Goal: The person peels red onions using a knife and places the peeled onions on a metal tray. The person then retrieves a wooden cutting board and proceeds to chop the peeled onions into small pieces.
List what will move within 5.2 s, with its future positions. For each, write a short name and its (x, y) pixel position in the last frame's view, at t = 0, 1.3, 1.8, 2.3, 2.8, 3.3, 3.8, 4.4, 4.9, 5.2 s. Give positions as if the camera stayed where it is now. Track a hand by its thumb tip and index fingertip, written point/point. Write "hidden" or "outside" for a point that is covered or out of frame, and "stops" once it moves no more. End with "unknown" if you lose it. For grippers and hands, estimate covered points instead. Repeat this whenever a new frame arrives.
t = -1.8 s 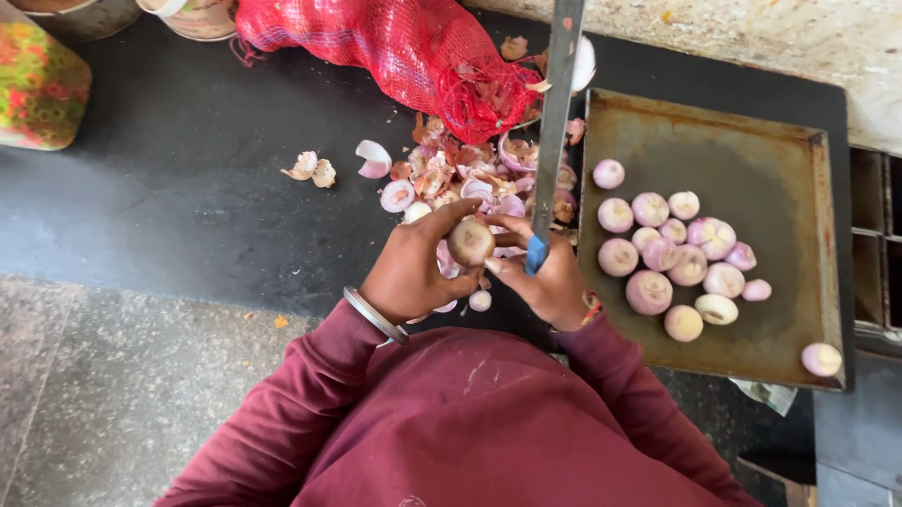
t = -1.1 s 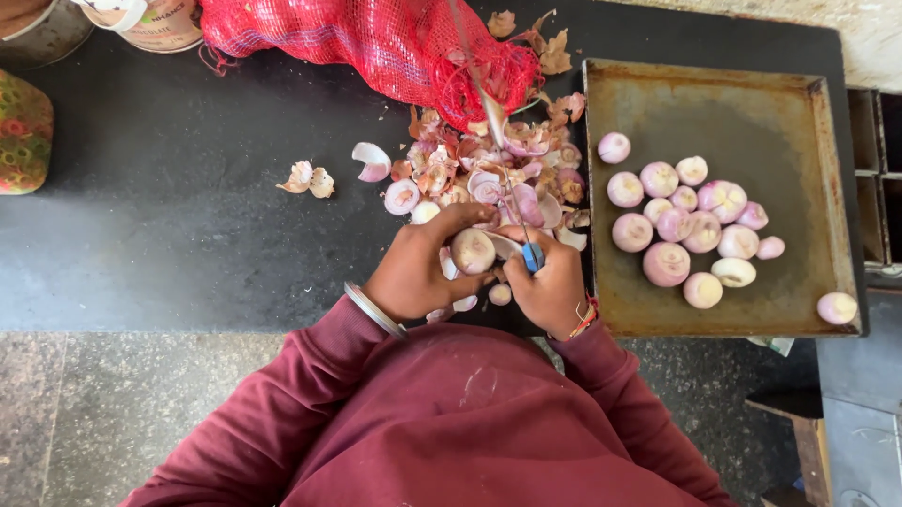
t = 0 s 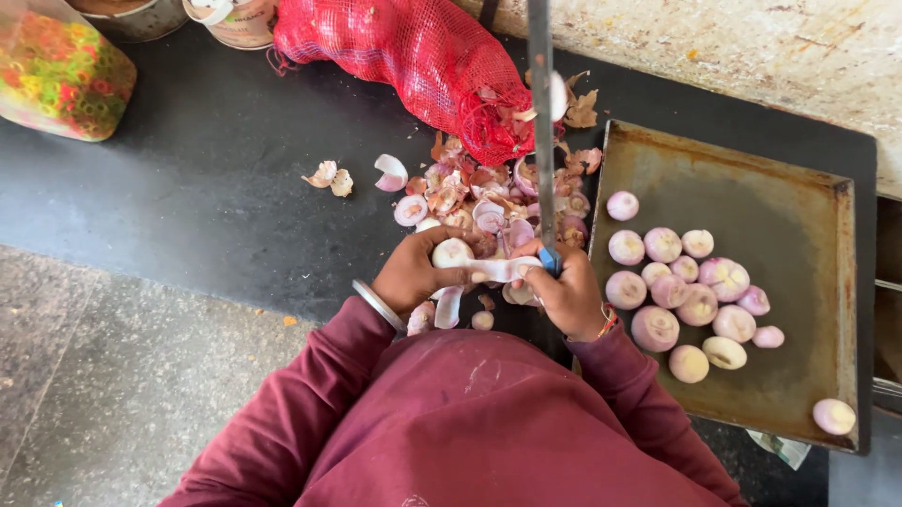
long knife with blue handle: (543, 127) (439, 184) (504, 156) (509, 134) (488, 141) (524, 140) (755, 137) (565, 187) (615, 145) (592, 123)
small whitish onion: (452, 255) (479, 277) (469, 274) (457, 257) (470, 270) (473, 269) (660, 189) (637, 172) stops
left hand: (474, 278)/(475, 244) (481, 305)/(475, 191) (466, 290)/(462, 195) (435, 256)/(462, 192) (459, 270)/(482, 206) (478, 298)/(461, 187) (490, 313)/(498, 243) (477, 242)/(475, 213) (495, 271)/(495, 240) (497, 275)/(495, 243)
right hand: (526, 270)/(514, 271) (504, 283)/(496, 268) (501, 280)/(499, 267) (499, 273)/(502, 238) (501, 273)/(501, 250) (476, 293)/(491, 239) (663, 194)/(704, 176) (562, 270)/(548, 255) (593, 230)/(591, 197) (574, 160)/(584, 137)

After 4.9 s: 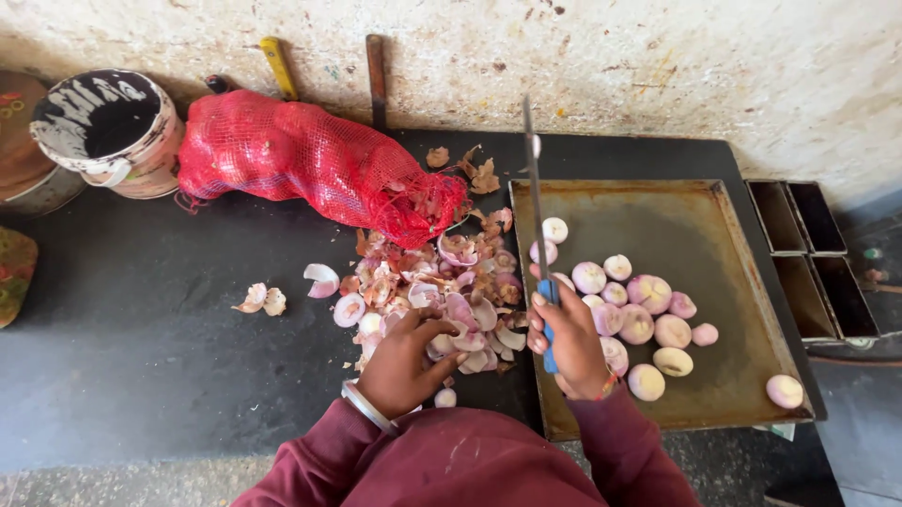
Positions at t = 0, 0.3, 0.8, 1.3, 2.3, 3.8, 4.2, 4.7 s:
long knife with blue handle: (537, 225) (516, 208) (529, 246) (553, 246) (545, 246) (354, 321) (349, 331) (445, 281)
medium red onion: hidden hidden hidden hidden (400, 221) (428, 314) (420, 314) (344, 327)
left hand: (459, 360)/(453, 331) (461, 365)/(453, 334) (443, 330)/(431, 304) (392, 205)/(385, 210) (411, 239)/(386, 198) (390, 287)/(435, 307) (394, 305)/(412, 296) (309, 302)/(349, 293)
right hand: (538, 302)/(531, 272) (508, 242)/(514, 219) (505, 318)/(532, 270) (535, 330)/(563, 281) (526, 337)/(551, 288) (451, 359)/(477, 361) (443, 360)/(482, 360) (504, 319)/(522, 316)

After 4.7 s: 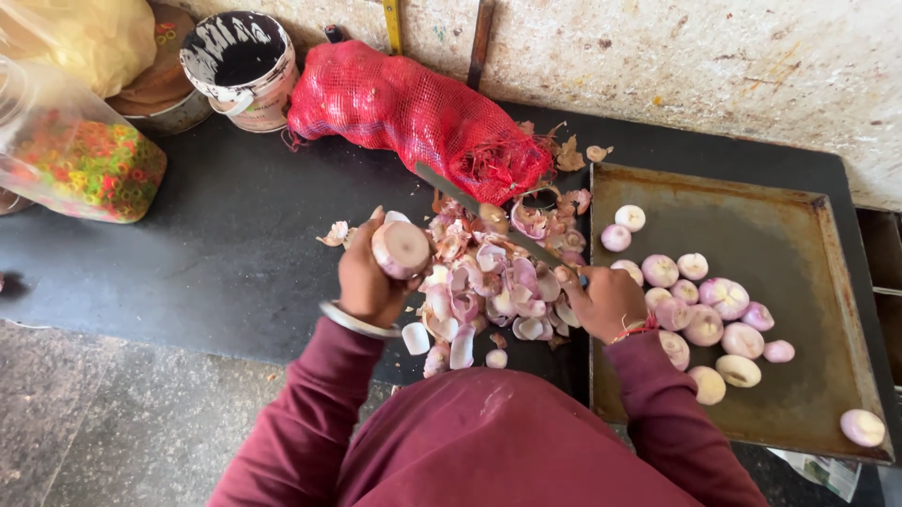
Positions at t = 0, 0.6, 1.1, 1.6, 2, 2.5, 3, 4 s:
long knife with blue handle: (500, 225) (479, 228) (464, 260) (393, 274) (425, 261) (508, 229) (500, 198) (610, 168)
medium red onion: (400, 248) (432, 258) (441, 257) (452, 262) (442, 262) (421, 268) (479, 256) (486, 276)
left hand: (373, 218)/(409, 218) (393, 235)/(440, 243) (410, 234)/(445, 237) (439, 256)/(447, 242) (414, 253)/(439, 256) (401, 238)/(427, 254) (468, 258)/(481, 246) (492, 310)/(492, 251)
right hand: (554, 271)/(571, 274) (534, 287)/(555, 327) (510, 298)/(530, 323) (473, 302)/(504, 313) (495, 289)/(522, 286) (566, 280)/(576, 327) (544, 281)/(528, 323) (516, 298)/(513, 260)

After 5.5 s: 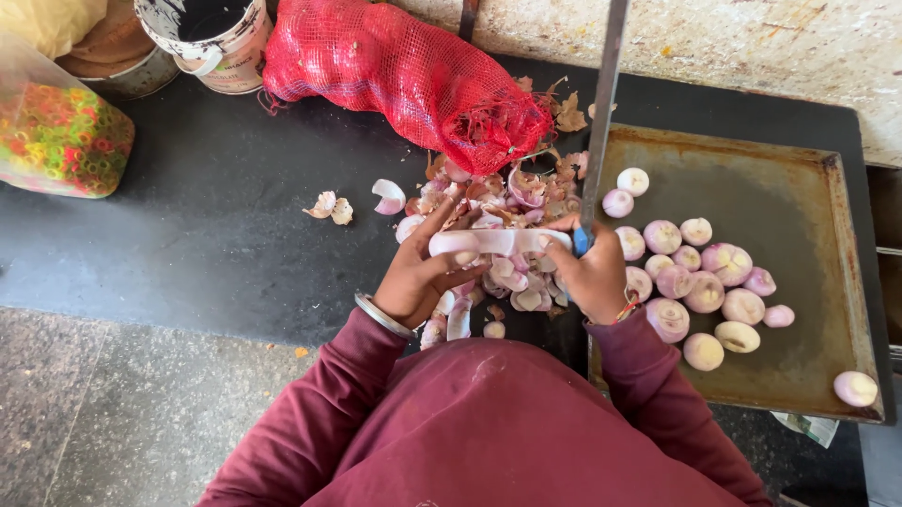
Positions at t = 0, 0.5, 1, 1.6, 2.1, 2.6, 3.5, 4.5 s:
long knife with blue handle: (602, 120) (577, 202) (551, 144) (662, 106) (621, 94) (598, 262) (839, 277) (839, 250)
medium red onion: (455, 249) (425, 231) (496, 271) (695, 182) (778, 184) stops
peeled onion with yellowish top: (855, 389) (855, 389) (855, 389) (855, 389) (855, 389) (855, 389) (855, 389) (819, 289)
left hand: (455, 258)/(456, 197) (411, 230)/(418, 174) (504, 307)/(482, 206) (418, 379)/(457, 330) (341, 236)/(395, 228) (488, 312)/(504, 292) (650, 326)/(625, 266) (632, 322)/(620, 270)
right hand: (546, 240)/(546, 235) (537, 239)/(546, 203) (503, 289)/(505, 246) (654, 190)/(683, 181) (578, 226)/(575, 209) (589, 282)/(605, 261) (882, 355)/(883, 339) (844, 317)/(850, 303)

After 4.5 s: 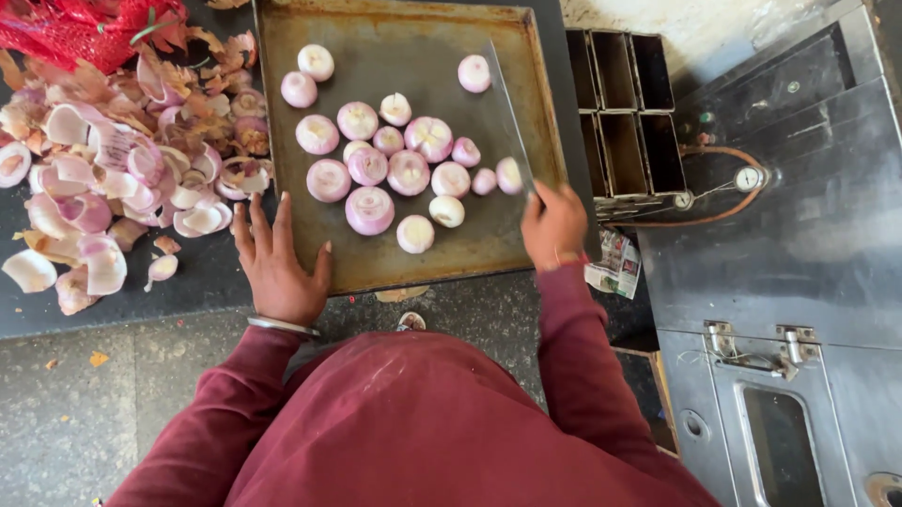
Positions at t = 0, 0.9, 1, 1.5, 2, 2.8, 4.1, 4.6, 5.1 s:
long knife with blue handle: (516, 134) (400, 258) (399, 243) (446, 148) (447, 140) (527, 359) outside outside outside
peeled onion with yellowish top: (509, 175) (508, 179) (508, 179) (523, 122) (552, 73) (552, 73) hidden hidden hidden
bunch of peeled onions: (393, 165) (415, 188) (415, 180) (418, 101) (411, 94) outside stops
left hand: (327, 248)/(284, 196) (301, 249)/(252, 221) (308, 253)/(265, 221) (317, 254)/(293, 227) (315, 254)/(290, 226) (360, 262)/(354, 224) outside outside outside
right hand: (534, 196)/(537, 181) (450, 267)/(461, 258) (453, 253)/(467, 244) (488, 151)/(499, 145) (483, 132)/(488, 125) (477, 422)/(501, 403) outside outside outside

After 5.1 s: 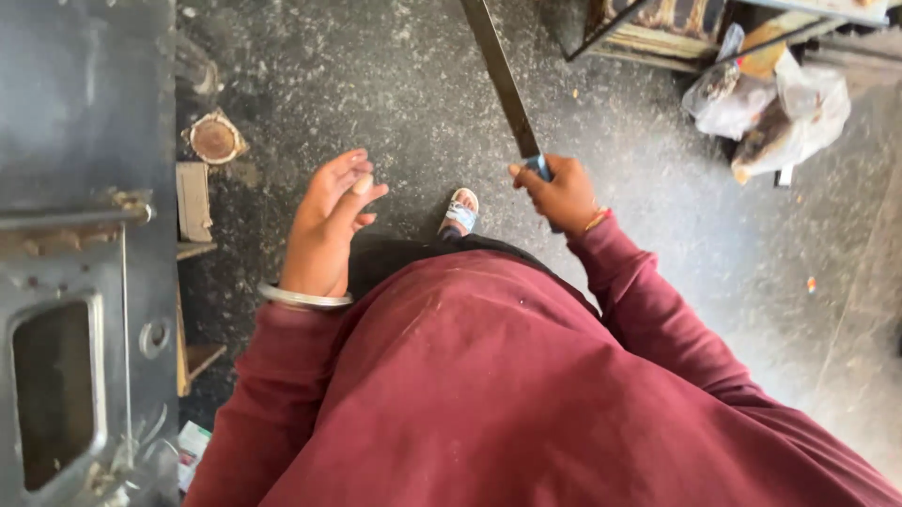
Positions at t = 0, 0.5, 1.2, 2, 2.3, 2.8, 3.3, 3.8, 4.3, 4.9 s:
long knife with blue handle: (507, 92) (673, 166) (742, 255) (710, 360) (714, 347) (738, 445) outside outside outside outside
left hand: (363, 183)/(361, 155) (536, 155)/(535, 116) (586, 189)/(595, 180) (720, 169)/(730, 186) (767, 192)/(791, 208) (849, 313)/(846, 339) (843, 484)/(838, 477) outside outside outside
right hand: (515, 169)/(523, 186) (573, 228)/(566, 234) (662, 298)/(649, 303) (662, 331)/(641, 328) (677, 317)/(658, 312) (716, 396)/(698, 382) outside outside outside outside

